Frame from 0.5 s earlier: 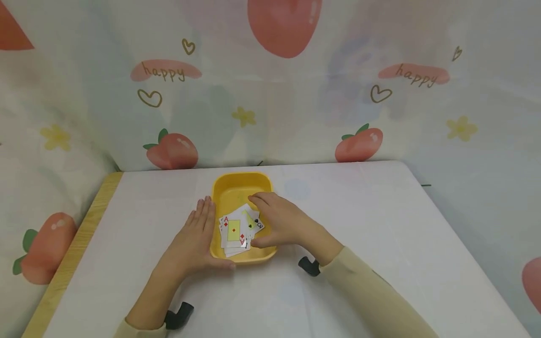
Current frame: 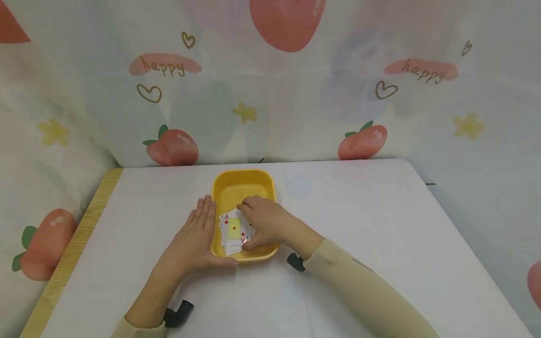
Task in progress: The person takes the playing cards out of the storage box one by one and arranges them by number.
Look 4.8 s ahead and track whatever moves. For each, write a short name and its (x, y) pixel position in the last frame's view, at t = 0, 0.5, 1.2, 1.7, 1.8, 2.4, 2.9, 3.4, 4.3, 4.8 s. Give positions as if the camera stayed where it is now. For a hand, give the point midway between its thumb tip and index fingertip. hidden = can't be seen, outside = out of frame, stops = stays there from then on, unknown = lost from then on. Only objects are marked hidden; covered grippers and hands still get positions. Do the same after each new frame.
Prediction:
ace of diamonds playing card: (235, 228) (235, 228) (233, 225) (243, 215) (245, 213) (260, 194) (275, 183) (283, 179) (289, 178) (296, 180)
right hand: (249, 225) (245, 227) (244, 226) (253, 218) (255, 215) (270, 196) (286, 184) (293, 179) (300, 178) (306, 180)

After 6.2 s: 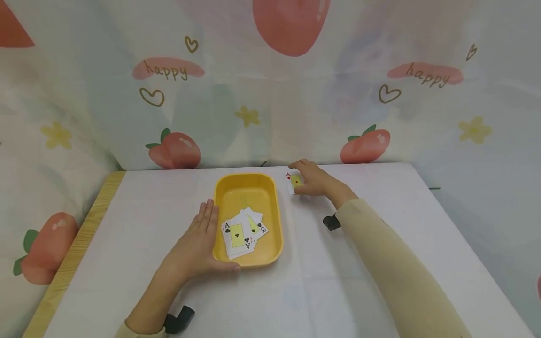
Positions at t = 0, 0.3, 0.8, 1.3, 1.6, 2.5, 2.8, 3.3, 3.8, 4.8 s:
ace of clubs playing card: (237, 236) (237, 236) (237, 236) (237, 236) (237, 236) (238, 237) (238, 237) (239, 234) (243, 230) (254, 214)
right hand: (302, 178) (288, 181) (256, 208) (245, 225) (244, 233) (246, 239) (247, 239) (248, 235) (250, 231) (262, 213)

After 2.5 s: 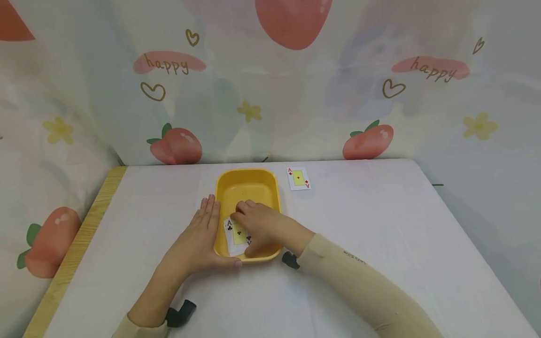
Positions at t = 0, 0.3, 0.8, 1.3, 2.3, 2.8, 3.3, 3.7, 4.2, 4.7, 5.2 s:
ace of clubs playing card: (239, 233) (240, 234) (241, 230) (244, 226) (256, 210) (271, 200) (292, 194) (305, 186) (316, 178) (321, 174) (325, 174)
right hand: (247, 235) (249, 235) (249, 231) (252, 227) (264, 210) (280, 199) (299, 192) (312, 185) (322, 179) (327, 175) (330, 175)

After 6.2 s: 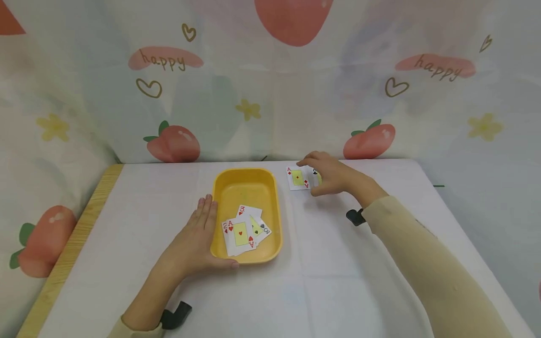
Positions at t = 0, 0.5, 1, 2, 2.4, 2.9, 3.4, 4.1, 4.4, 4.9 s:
ace of hearts playing card: (240, 233) (240, 233) (240, 233) (241, 233) (242, 231) (247, 220) (261, 212) (298, 191) (317, 183) (339, 177)
right hand: (314, 178) (266, 208) (249, 232) (249, 235) (251, 232) (256, 222) (268, 214) (307, 191) (325, 182) (348, 177)

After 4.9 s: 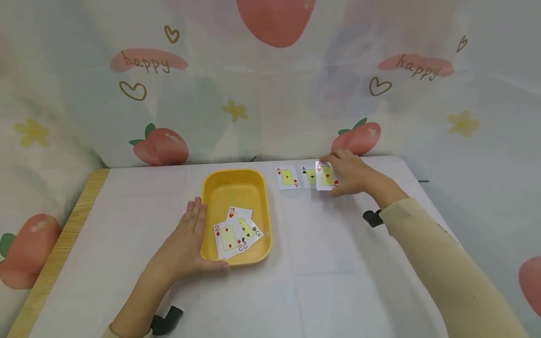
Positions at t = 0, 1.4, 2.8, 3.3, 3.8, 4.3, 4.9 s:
right hand: (335, 175) (343, 178) (277, 200) (245, 225) (237, 234) (237, 239) (236, 240)

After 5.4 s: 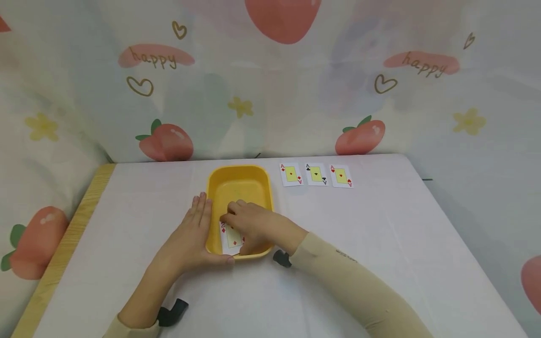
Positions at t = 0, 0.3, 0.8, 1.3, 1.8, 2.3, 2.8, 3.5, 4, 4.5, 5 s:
two of diamonds playing card: (233, 236) (235, 235) (236, 229) (246, 219) (267, 208) (285, 205) (295, 204) (299, 204) (298, 202) (298, 202) (290, 200)
right hand: (239, 237) (239, 236) (243, 230) (250, 223) (272, 209) (290, 204) (301, 202) (305, 203) (304, 202) (304, 199) (284, 197)

